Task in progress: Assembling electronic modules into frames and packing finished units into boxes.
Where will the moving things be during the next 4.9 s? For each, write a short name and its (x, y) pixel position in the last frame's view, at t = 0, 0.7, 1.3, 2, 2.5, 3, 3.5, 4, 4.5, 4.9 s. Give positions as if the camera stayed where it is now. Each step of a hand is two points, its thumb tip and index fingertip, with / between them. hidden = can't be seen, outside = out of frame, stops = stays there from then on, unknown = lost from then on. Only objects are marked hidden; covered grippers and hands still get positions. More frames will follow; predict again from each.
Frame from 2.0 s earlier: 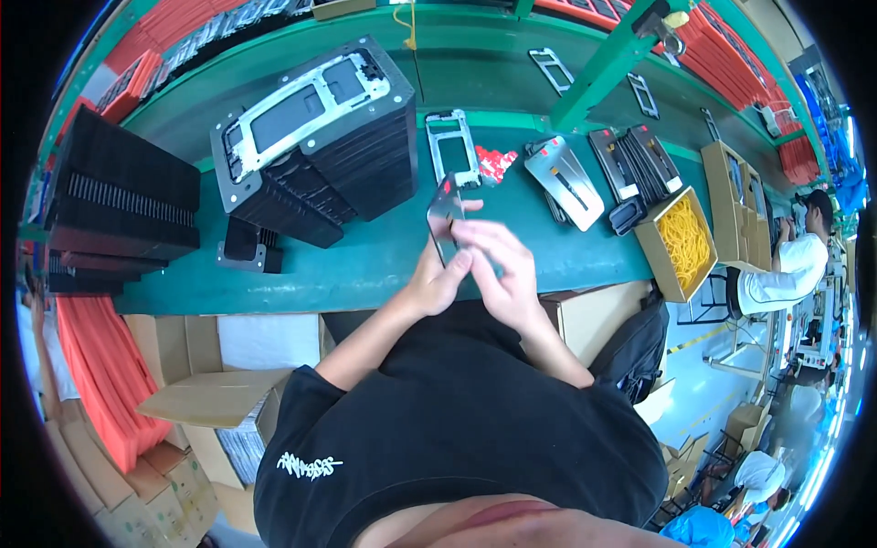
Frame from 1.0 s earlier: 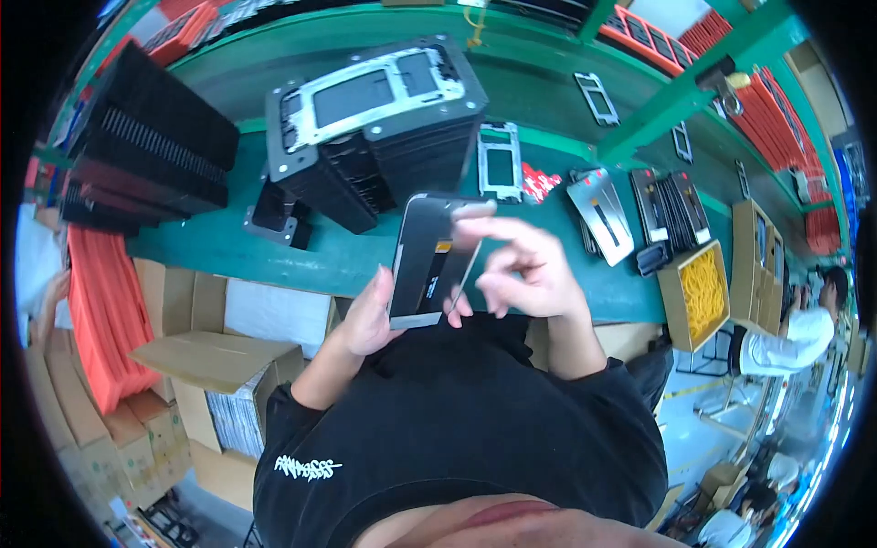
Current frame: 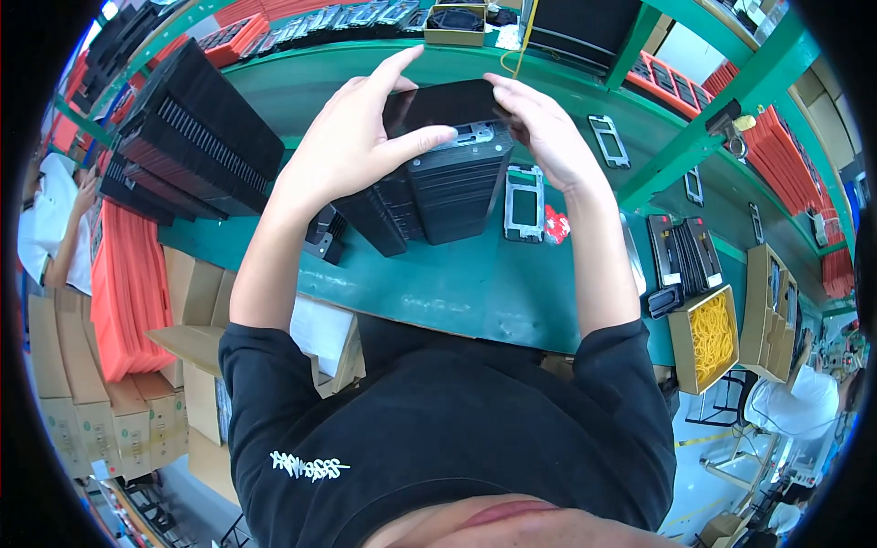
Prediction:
phone screen panel: (438, 107) (430, 121) (402, 132) (410, 130) (400, 135) (290, 152) (306, 200) (315, 197) (307, 183) (307, 183)
silver phone frame: (523, 203) (523, 203) (523, 203) (523, 203) (523, 203) (523, 203) (523, 203) (523, 215) (470, 290) (388, 150)
black fixture tray: (441, 145) (441, 145) (441, 145) (441, 145) (395, 143) (290, 160) (308, 204) (316, 202) (311, 220) (311, 220)
thin tool on yellow cord: (515, 77) (515, 77) (515, 77) (589, 166) (412, 192) (600, 138) (504, 113) stops
left hand: (439, 139)/(419, 50) (424, 157)/(397, 55) (345, 166)/(355, 118) (361, 169)/(376, 119) (364, 193)/(381, 127) (301, 180)/(283, 159) (330, 235)/(291, 193) (323, 234)/(302, 184) (318, 215)/(304, 169) (355, 174)/(345, 147)
right hand: (499, 88)/(486, 78) (478, 113)/(485, 85) (479, 132)/(472, 97) (624, 144)/(569, 182) (411, 225)/(428, 239) (647, 113)/(583, 148) (595, 116)/(574, 115) (530, 196)/(530, 187) (492, 258)/(500, 241) (434, 133)/(457, 130)

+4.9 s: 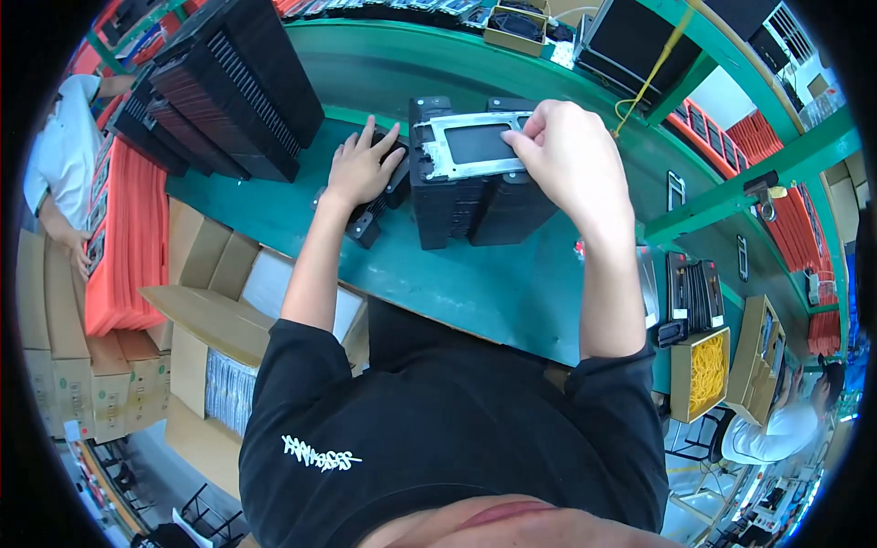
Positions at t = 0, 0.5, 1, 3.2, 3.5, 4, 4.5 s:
phone screen panel: hidden hidden hidden (481, 107) (512, 115) (503, 130) (494, 135)
silver phone frame: (477, 144) (485, 136) (494, 138) (525, 145) (525, 145) hidden hidden
left hand: (401, 157)/(393, 128) (398, 159)/(381, 132) (474, 180)/(451, 136) (484, 143)/(456, 53) (517, 147)/(504, 68) (499, 161)/(499, 70) (437, 158)/(448, 105)
right hand: (516, 137)/(537, 139) (523, 123)/(543, 130) (519, 117)/(556, 92) (584, 131)/(575, 108) (582, 111)/(568, 93) (561, 134)/(561, 106) (578, 125)/(583, 97)

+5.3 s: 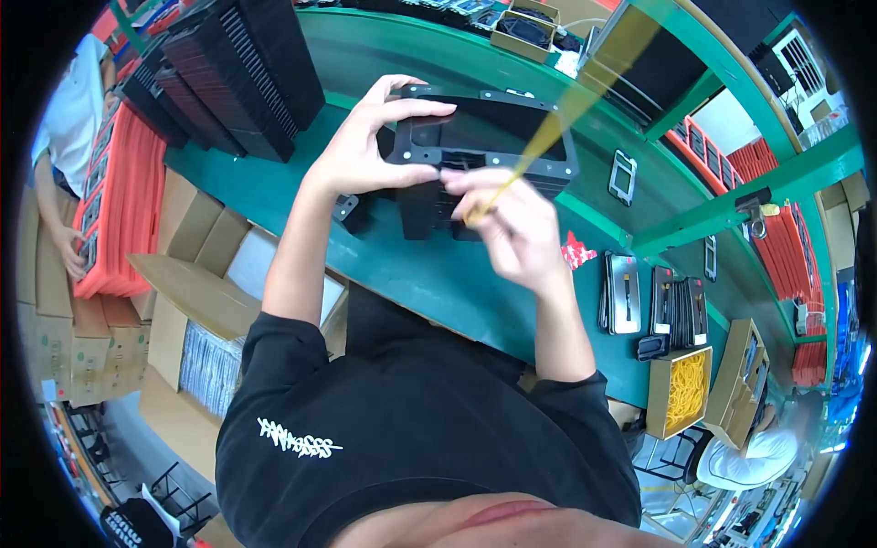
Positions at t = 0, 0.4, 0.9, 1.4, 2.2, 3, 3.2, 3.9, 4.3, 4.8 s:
phone screen panel: (482, 132) (358, 102) (364, 148) (364, 152) (364, 152) (364, 152) (364, 152) (364, 152) (364, 152) hidden
phone screen panel: (622, 292) (622, 292) (622, 292) (622, 292) (622, 292) (628, 289) (519, 287) (441, 270) (492, 185) (536, 127)
silver phone frame: (519, 95) (519, 95) (519, 95) (587, 111) (472, 135) (486, 139) stops
black fixture tray: (482, 137) (359, 111) (354, 165) (334, 173) stops
thin tool on yellow cord: (466, 205) (640, 143) (581, 121) stops
left hand: (421, 143)/(443, 110) (346, 136)/(332, 117) (354, 216)/(324, 158) (357, 190)/(337, 132) (430, 160)/(429, 125) (470, 323)/(488, 303) (514, 343)/(525, 258) (409, 282)/(451, 255) (396, 193)/(478, 188) (488, 143)/(512, 73)
right hand: (493, 197)/(479, 192) (648, 147)/(630, 141) (532, 107)/(532, 105) (604, 118)/(609, 125) (516, 137)/(534, 143) (601, 318)/(612, 305) (521, 334)/(521, 314) (567, 245)/(572, 244) (495, 304)/(469, 278) (585, 132)/(559, 139)

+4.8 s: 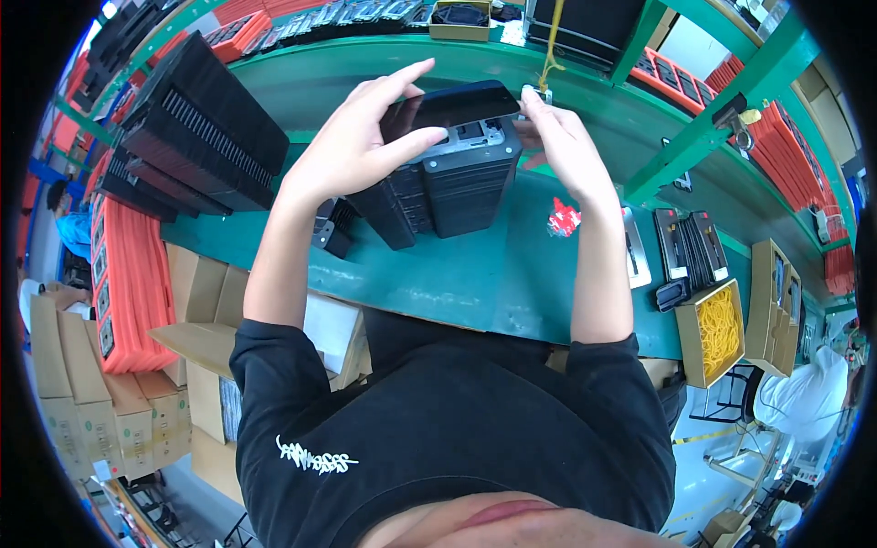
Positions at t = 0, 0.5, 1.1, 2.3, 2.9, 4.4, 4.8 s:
phone screen panel: (447, 110) (440, 122) (443, 124) (410, 136) (333, 121) (332, 180) (317, 187)
silver phone frame: (537, 101) (537, 101) (537, 101) (537, 101) (537, 101) (554, 107) (548, 72)
black fixture tray: (452, 145) (452, 145) (452, 145) (413, 140) (337, 123) (334, 185) (305, 201)
thin tool on yellow cord: (543, 88) (543, 88) (543, 88) (481, 145) (583, 79) (482, 76) (482, 76)
left hand: (428, 138)/(429, 63) (429, 153)/(425, 67) (425, 157)/(420, 71) (358, 165)/(377, 126) (317, 133)/(313, 117) (338, 238)/(294, 189) (353, 212)/(293, 139)
right hand: (525, 95)/(508, 111) (499, 117)/(499, 93) (495, 122)/(498, 95) (507, 134)/(500, 114) (580, 82)/(575, 61) (558, 98)/(569, 101) (568, 77)/(576, 86)

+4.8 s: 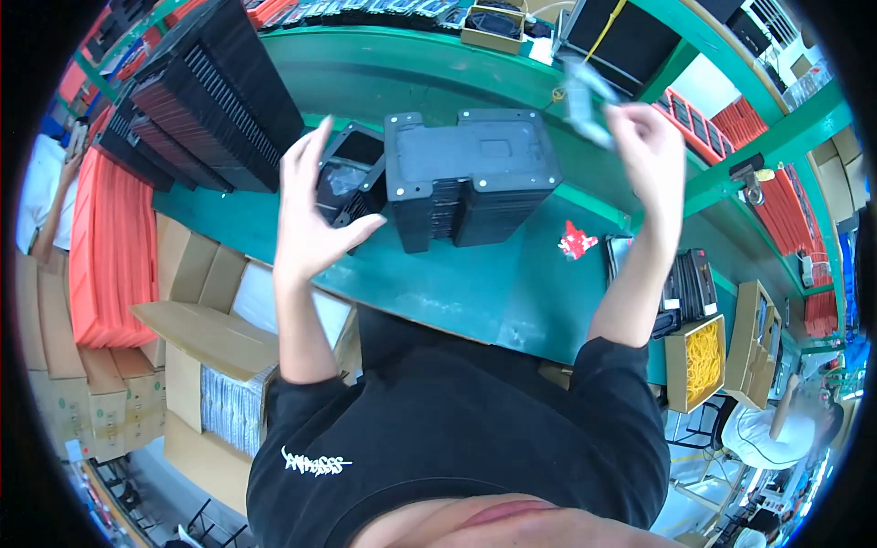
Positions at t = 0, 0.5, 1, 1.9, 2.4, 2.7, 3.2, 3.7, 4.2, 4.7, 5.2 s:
phone screen panel: (630, 277) (630, 277) (630, 277) (514, 284) (481, 285) (478, 258) (463, 115) (484, 138) (477, 143) (464, 147) (464, 147)
silver phone frame: (589, 101) (456, 150) (462, 150) (487, 153) (487, 153) (487, 153) (487, 153) hidden hidden hidden hidden
thin tool on yellow cord: (556, 99) (556, 99) (556, 99) (556, 99) (556, 99) (556, 99) (556, 99) (556, 99) (556, 99) (566, 102) (477, 190)
left hand: (381, 212)/(326, 123) (447, 219)/(416, 147) (453, 204)/(418, 154) (524, 334)/(539, 268) (486, 305)/(498, 267) (442, 258)/(494, 244) (458, 149)/(433, 76) (481, 168)/(476, 79) (463, 170)/(456, 88) (411, 165)/(421, 134) (405, 179)/(418, 139)
right hand: (609, 111)/(612, 119) (494, 141)/(514, 140) (498, 157)/(506, 142) (532, 312)/(529, 291) (556, 245)/(556, 243) (530, 270)/(520, 238) (575, 137)/(561, 138) (547, 136)/(532, 122) (533, 149)/(526, 125) (544, 110)/(531, 110) (487, 239)/(490, 255)

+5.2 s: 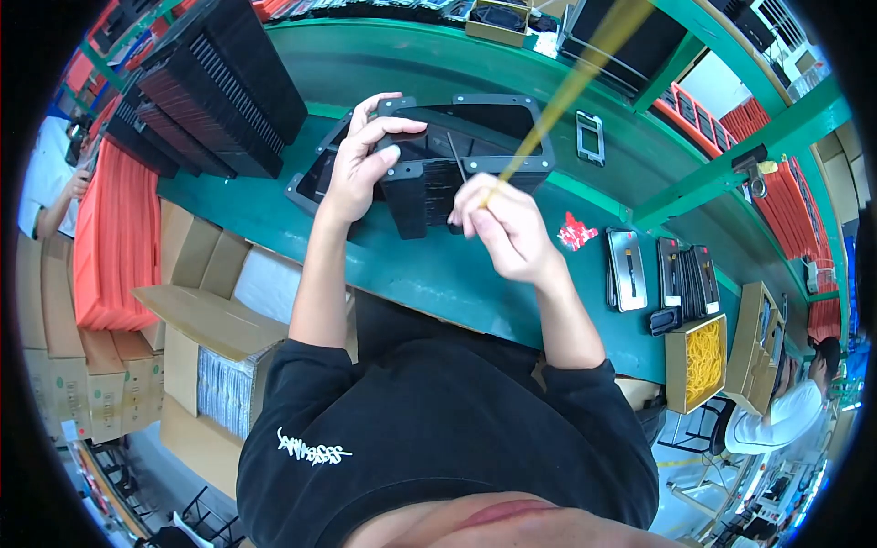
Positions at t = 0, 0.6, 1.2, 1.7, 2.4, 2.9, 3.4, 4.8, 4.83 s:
phone screen panel: (459, 134) (462, 132) (335, 133) (340, 160) stops
phone screen panel: (628, 270) (628, 270) (628, 270) (628, 270) (628, 270) (628, 270) (628, 270) (506, 276) (507, 276)
silver phone frame: (589, 138) (589, 138) (589, 138) (589, 138) (614, 161) (451, 134) (464, 139) stops
black fixture tray: (460, 140) (463, 137) (336, 139) (335, 166) (312, 170) stops
thin tool on yellow cord: (460, 164) (463, 190) (613, 113) (571, 108) stops
left hand: (399, 161)/(415, 124) (416, 186)/(420, 122) (327, 160)/(305, 135) (338, 212)/(303, 164) (344, 207)/(290, 151) (427, 185)/(406, 127) (427, 209)/(403, 168) (495, 303)/(501, 241) (491, 303)/(497, 243)
right hand: (476, 219)/(481, 237) (478, 220)/(474, 239) (609, 112)/(587, 112) (579, 96)/(573, 91) (622, 159)/(623, 165) (482, 132)/(505, 135) (548, 174)/(556, 159) (525, 266)/(519, 251) (519, 266)/(514, 251)

